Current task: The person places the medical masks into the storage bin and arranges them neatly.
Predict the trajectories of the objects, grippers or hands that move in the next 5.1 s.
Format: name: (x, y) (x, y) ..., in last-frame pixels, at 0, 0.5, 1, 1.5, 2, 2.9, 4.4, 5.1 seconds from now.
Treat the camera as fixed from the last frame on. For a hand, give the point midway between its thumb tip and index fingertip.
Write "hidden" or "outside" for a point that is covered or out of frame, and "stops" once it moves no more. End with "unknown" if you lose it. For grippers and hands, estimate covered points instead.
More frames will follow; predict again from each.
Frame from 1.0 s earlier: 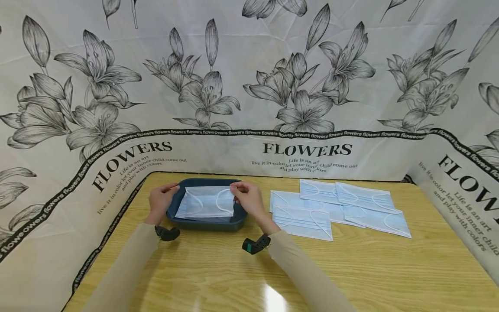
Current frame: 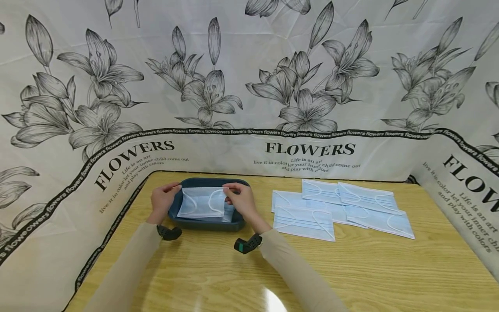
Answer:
right hand: (231, 187) (230, 189) (232, 191) (235, 194) (238, 194) (242, 196) (282, 201) (314, 207)

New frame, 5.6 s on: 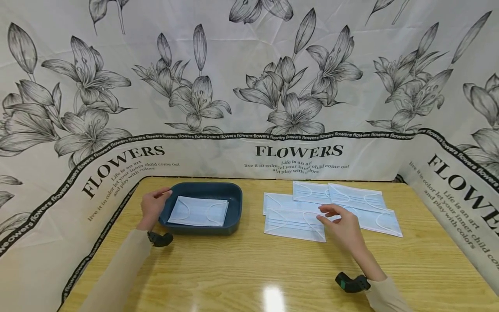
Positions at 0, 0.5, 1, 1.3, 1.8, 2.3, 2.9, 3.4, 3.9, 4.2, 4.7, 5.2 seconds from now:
right hand: (325, 212) (346, 216) (371, 219) (385, 218) (398, 216) (396, 206) (389, 197) (388, 199) (387, 200) (385, 200) (384, 192) (383, 192)

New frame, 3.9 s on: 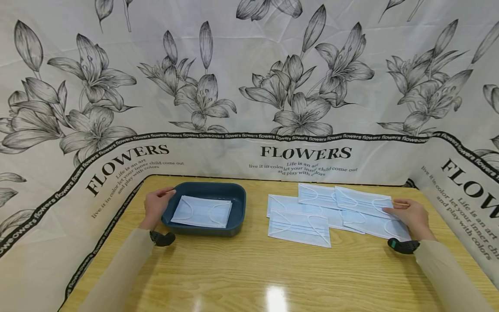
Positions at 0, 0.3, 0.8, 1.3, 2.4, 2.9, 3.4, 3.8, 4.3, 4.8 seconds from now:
light blue medical mask: (365, 202) (365, 202) (365, 202) (365, 202) (363, 204) (368, 203) (370, 200) (372, 196) (368, 195) (356, 194)
right hand: (396, 205) (395, 205) (394, 196) (393, 197) (394, 196) (401, 193) (404, 190) (409, 186) (407, 184) (395, 183)

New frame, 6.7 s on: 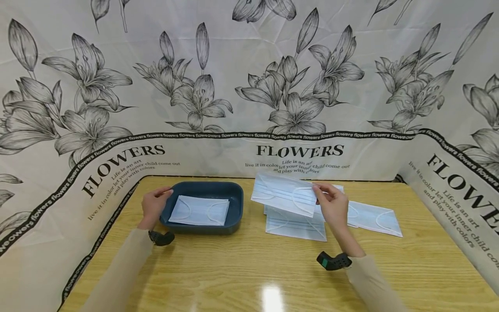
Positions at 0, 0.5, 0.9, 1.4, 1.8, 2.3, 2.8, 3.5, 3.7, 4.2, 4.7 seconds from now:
light blue medical mask: (285, 193) (270, 195) (252, 198) (228, 200) (214, 199) (203, 201) (199, 202) (196, 204) (195, 205) (198, 208) (200, 207)
right hand: (320, 184) (305, 185) (285, 188) (262, 188) (247, 187) (233, 188) (228, 188) (223, 190) (223, 191) (225, 195) (230, 194)

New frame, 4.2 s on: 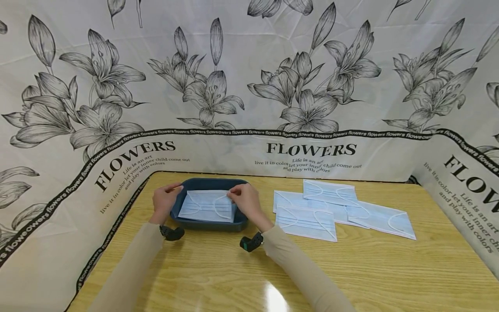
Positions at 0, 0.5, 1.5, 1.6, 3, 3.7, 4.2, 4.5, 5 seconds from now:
right hand: (235, 193) (239, 192) (248, 192) (250, 193) (299, 205) (329, 206) (338, 208) (340, 210) (337, 212)

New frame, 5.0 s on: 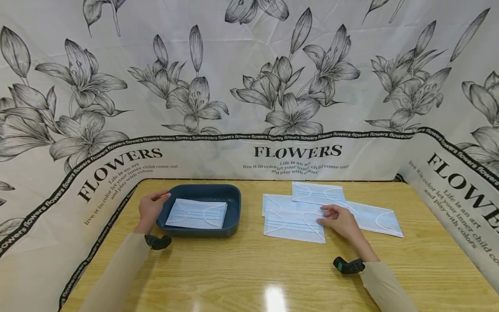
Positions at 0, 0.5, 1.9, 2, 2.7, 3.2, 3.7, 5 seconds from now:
light blue medical mask: (294, 226) (294, 226) (295, 224) (296, 224) (293, 216) (287, 210) (277, 206) (249, 203)
right hand: (325, 213) (325, 217) (327, 211) (327, 210) (328, 205) (323, 202) (314, 197) (286, 193)

